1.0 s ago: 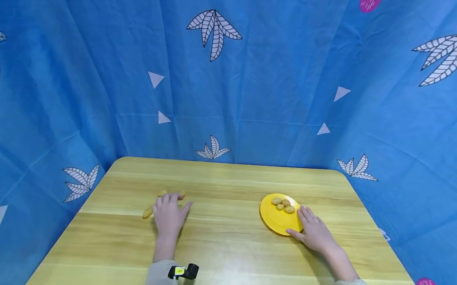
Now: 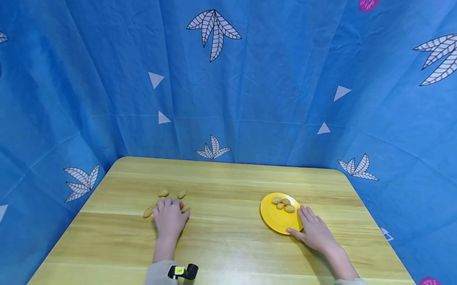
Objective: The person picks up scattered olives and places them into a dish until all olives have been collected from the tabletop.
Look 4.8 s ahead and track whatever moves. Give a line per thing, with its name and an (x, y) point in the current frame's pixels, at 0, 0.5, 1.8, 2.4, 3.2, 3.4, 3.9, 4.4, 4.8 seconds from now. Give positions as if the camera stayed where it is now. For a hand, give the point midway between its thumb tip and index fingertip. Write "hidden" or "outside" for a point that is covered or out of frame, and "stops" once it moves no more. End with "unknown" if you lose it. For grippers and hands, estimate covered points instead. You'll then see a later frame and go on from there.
yellow-green olive: (185, 209) (200, 204) (258, 207) (267, 205) (271, 205) stops
left hand: (189, 208) (203, 204) (259, 207) (269, 204) (271, 201) (272, 200) (267, 199) (260, 199) (244, 197)

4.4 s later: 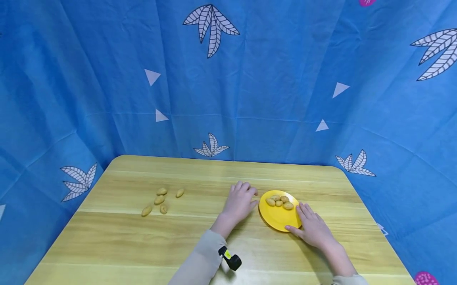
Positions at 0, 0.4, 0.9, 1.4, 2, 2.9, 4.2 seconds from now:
yellow-green olive: (180, 192) (180, 192) (180, 192) (180, 192) (180, 191) (181, 190) (223, 191)
left hand: (258, 197) (243, 195) (222, 188) (199, 185) (185, 189) (183, 190) (226, 190)

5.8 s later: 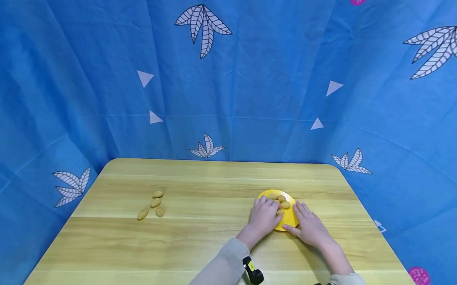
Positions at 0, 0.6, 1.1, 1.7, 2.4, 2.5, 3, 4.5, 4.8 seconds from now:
left hand: (281, 210) (286, 211) (287, 211) (283, 211) (263, 206) (259, 205) (237, 203) (168, 202) (164, 205)

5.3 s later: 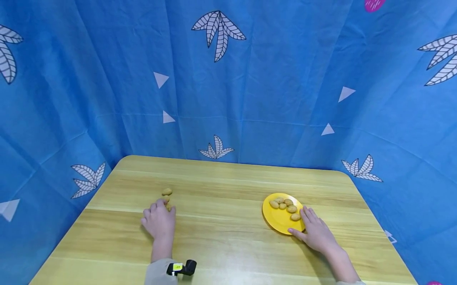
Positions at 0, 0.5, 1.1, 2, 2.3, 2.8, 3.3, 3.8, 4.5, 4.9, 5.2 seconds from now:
yellow-green olive: (169, 208) (178, 205) (209, 203) (254, 207) (264, 207) (277, 211) (283, 214) (287, 213) stops
left hand: (173, 204) (183, 202) (214, 200) (258, 204) (269, 205) (281, 209) (286, 212) (289, 212) (287, 212) (281, 209) (268, 203)

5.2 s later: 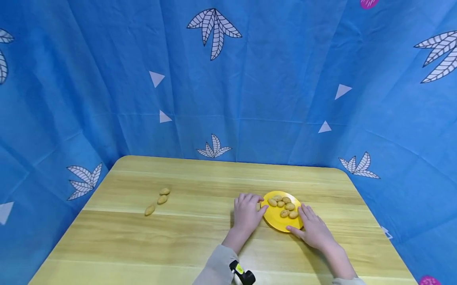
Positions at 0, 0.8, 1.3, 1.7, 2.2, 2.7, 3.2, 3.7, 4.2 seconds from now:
yellow-green olive: (150, 210) (150, 210) (150, 210) (149, 210) (149, 210) (148, 210) (150, 207) (169, 194) (195, 191)
left hand: (266, 202) (226, 190) (198, 187) (171, 190) (157, 200) (154, 206) (155, 205) (175, 193) (200, 191)

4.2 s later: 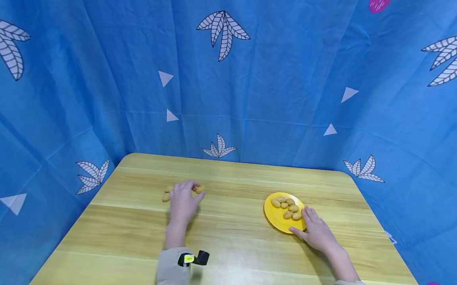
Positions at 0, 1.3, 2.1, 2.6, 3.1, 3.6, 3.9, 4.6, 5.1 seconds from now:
yellow-green olive: (200, 189) (265, 212) (279, 209) (281, 210) stops
left hand: (205, 189) (268, 212) (281, 209) (283, 209) (284, 208) (281, 206) (276, 204) (258, 197) (238, 186)

